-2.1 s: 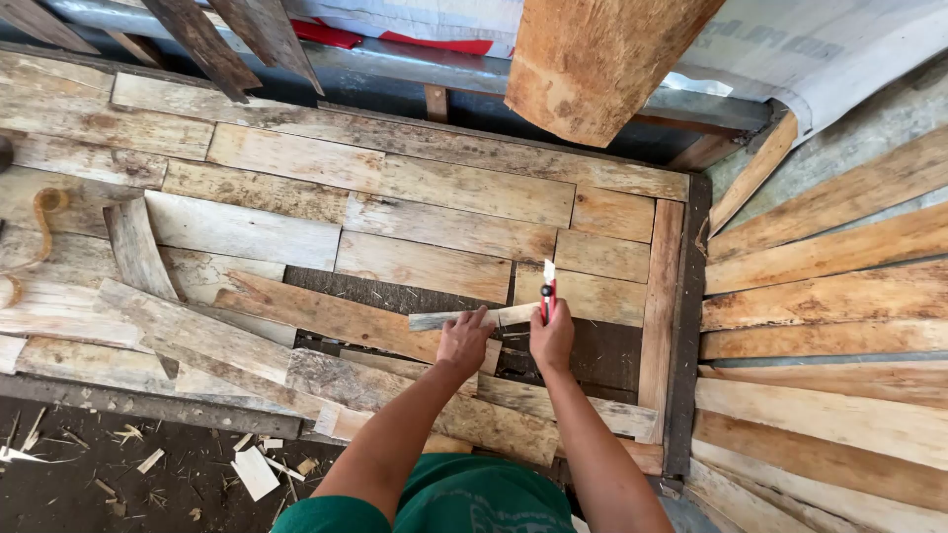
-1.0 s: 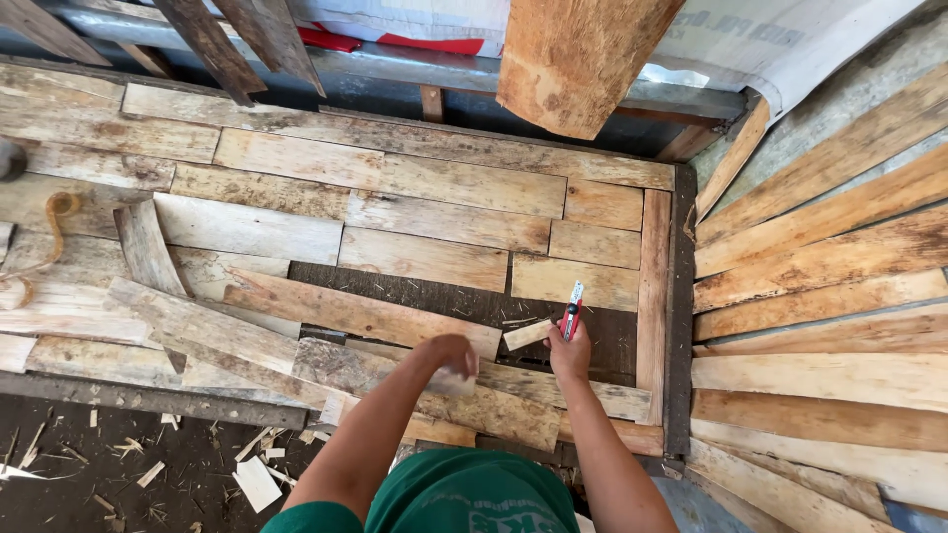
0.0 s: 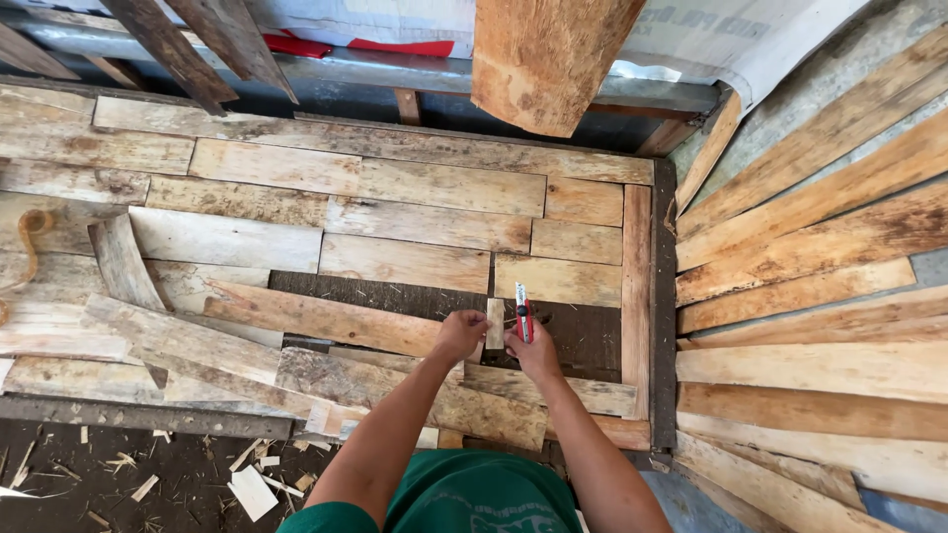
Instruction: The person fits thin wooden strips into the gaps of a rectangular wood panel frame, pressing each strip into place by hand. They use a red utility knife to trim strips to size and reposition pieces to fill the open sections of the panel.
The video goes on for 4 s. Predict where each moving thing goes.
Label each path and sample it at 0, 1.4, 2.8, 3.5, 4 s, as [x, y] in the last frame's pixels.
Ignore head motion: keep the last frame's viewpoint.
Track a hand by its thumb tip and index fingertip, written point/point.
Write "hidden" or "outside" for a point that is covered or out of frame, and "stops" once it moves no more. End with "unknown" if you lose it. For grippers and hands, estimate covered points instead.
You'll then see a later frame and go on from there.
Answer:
red utility knife: [523, 314] [539, 274] [533, 269] [529, 270] [524, 261]
small pale rectangular wood piece: [495, 323] [514, 281] [502, 274] [500, 278] [499, 270]
left hand: [490, 322]/[488, 327] [494, 293]/[489, 261] [499, 273]/[497, 279] [485, 272]/[485, 272] [490, 290]/[490, 257]
right hand: [505, 332]/[512, 330] [521, 290]/[526, 290] [511, 286]/[517, 283] [508, 288]/[516, 286] [507, 279]/[517, 280]

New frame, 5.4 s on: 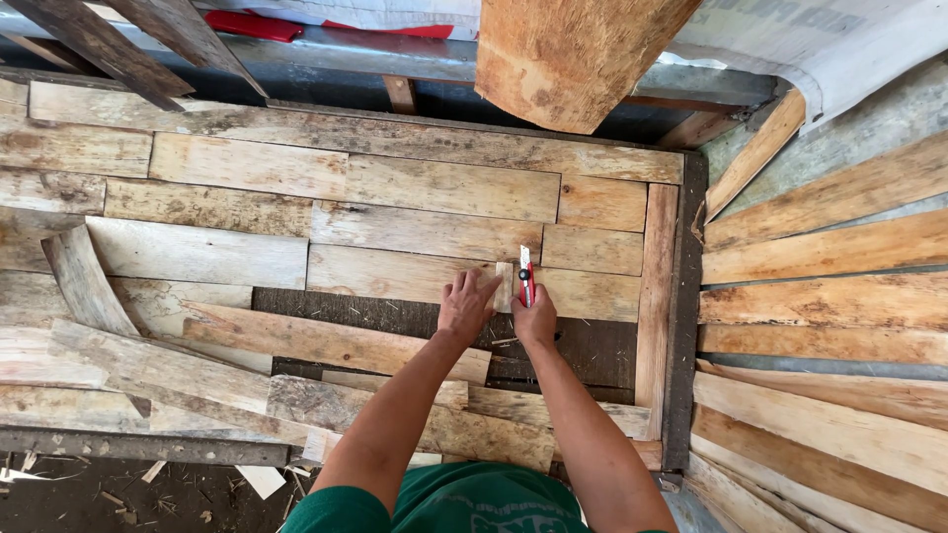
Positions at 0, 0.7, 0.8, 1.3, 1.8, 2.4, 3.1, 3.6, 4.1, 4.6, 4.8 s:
red utility knife: [526, 277] [530, 277] [533, 279] [543, 290] [537, 289] [520, 289] stops
right hand: [512, 296]/[523, 298] [515, 293]/[527, 297] [520, 294]/[526, 297] [534, 302]/[537, 304] [530, 302]/[535, 306] [517, 312]/[535, 279] [514, 314]/[534, 280] [513, 313]/[532, 276] [512, 312]/[530, 277] [502, 315]/[529, 276] [502, 313]/[530, 276]

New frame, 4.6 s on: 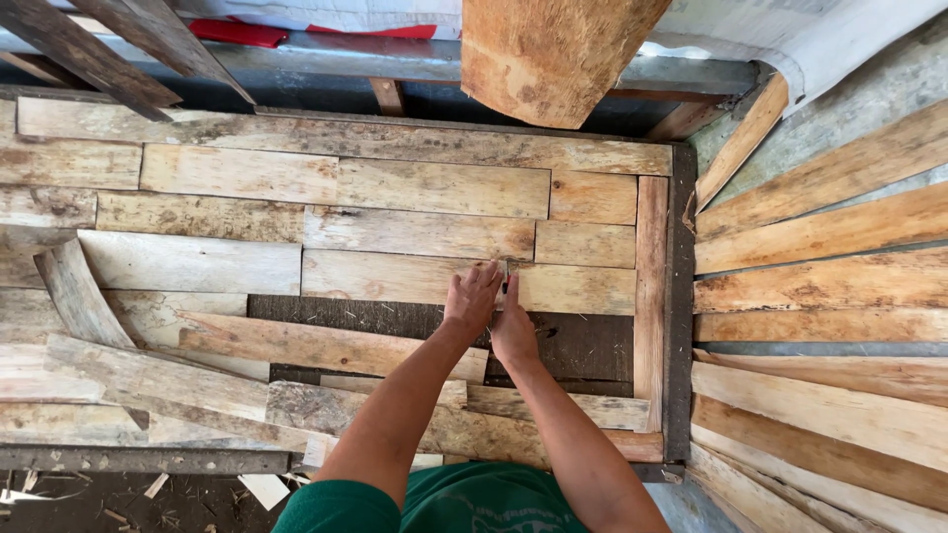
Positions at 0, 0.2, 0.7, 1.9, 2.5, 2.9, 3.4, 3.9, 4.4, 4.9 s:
red utility knife: [507, 286] [506, 287] [505, 286] [505, 307] [507, 314] [510, 324] [522, 327] [512, 288] stops
right hand: [495, 315]/[520, 275] [495, 312]/[521, 275] [495, 311]/[519, 272] [501, 331]/[518, 290] [503, 337]/[520, 298] [506, 349]/[522, 310] [517, 351]/[535, 314] [512, 307]/[523, 271] stops

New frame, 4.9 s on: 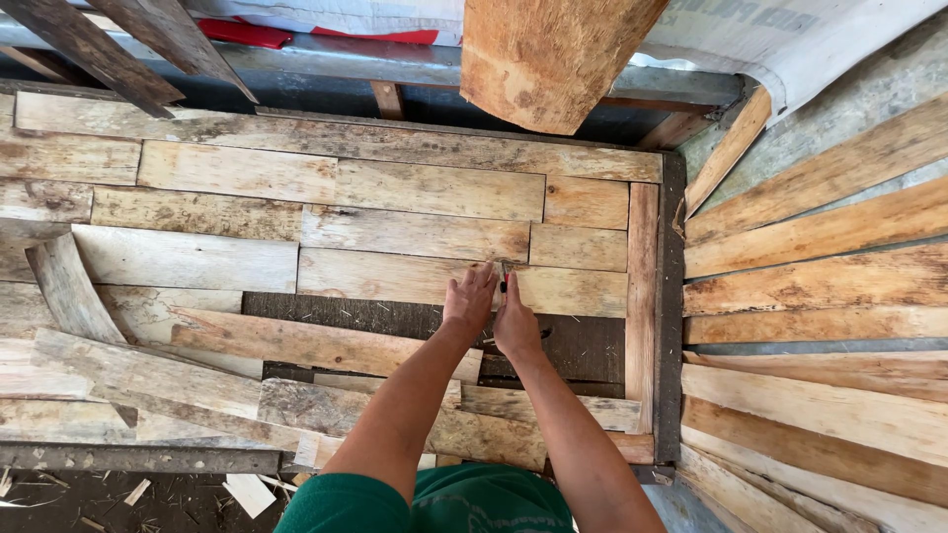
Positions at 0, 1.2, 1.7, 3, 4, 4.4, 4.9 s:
red utility knife: [504, 286] [508, 332] [508, 287] [504, 302] [511, 323] [509, 285] [506, 285]
right hand: [502, 305]/[518, 272] [509, 356]/[522, 320] [507, 305]/[519, 271] [501, 321]/[515, 289] [512, 348]/[524, 310] [509, 304]/[522, 271] [503, 301]/[517, 269]

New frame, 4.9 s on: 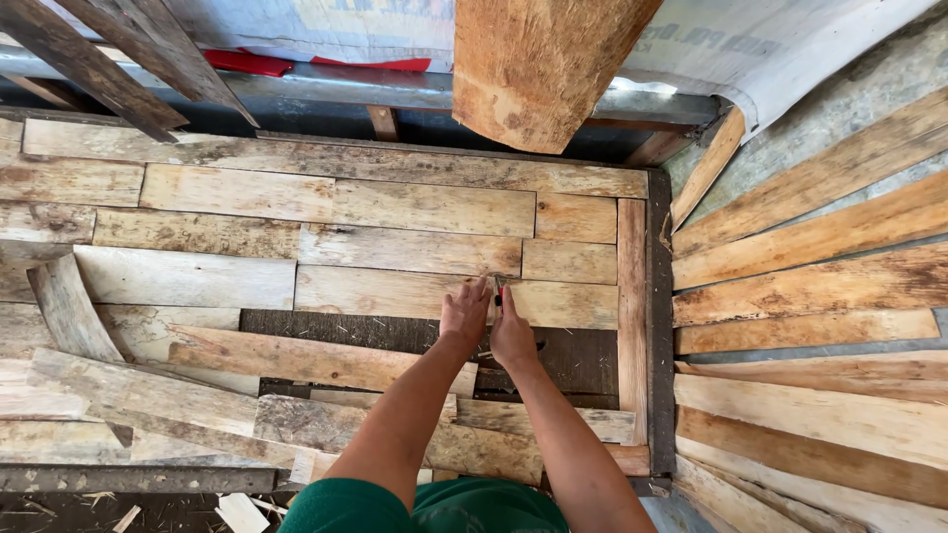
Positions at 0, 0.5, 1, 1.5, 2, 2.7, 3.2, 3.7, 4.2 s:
red utility knife: [499, 299] [498, 320] [496, 328] [500, 335] [499, 347] [505, 321] [502, 325] [501, 335] [521, 346]
right hand: [497, 315]/[509, 284] [494, 342]/[510, 308] [494, 349]/[508, 313] [498, 359]/[511, 326] [498, 373]/[510, 336] [506, 343]/[517, 311] [501, 347]/[513, 313] [500, 360]/[512, 325] [519, 364]/[537, 333]

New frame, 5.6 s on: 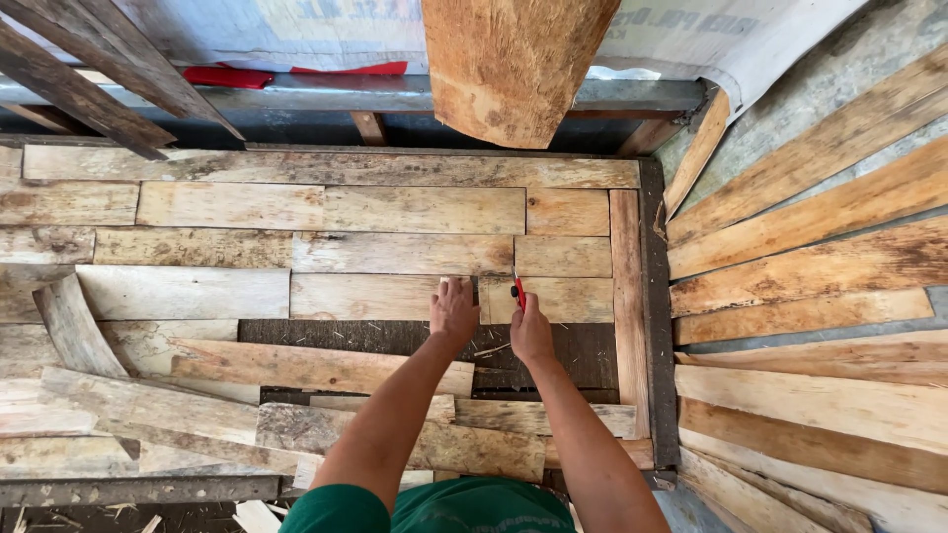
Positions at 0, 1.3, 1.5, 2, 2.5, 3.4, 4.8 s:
red utility knife: [518, 292] [517, 292] [514, 293] [490, 312] [490, 298] [487, 297] [490, 319]
thin wood sliver: [467, 293] [483, 315] [471, 343] [464, 347] stops
left hand: [480, 311]/[465, 282] [482, 296]/[471, 290] [481, 319]/[468, 316] [484, 327]/[488, 274] [487, 319]/[478, 269] [486, 319]/[477, 274] [489, 326]/[488, 277]
right hand: [516, 307]/[522, 296] [516, 306]/[522, 296] [517, 308]/[518, 294] [494, 325]/[499, 305] [490, 314]/[498, 294] [482, 314]/[493, 311] [491, 332]/[502, 329]

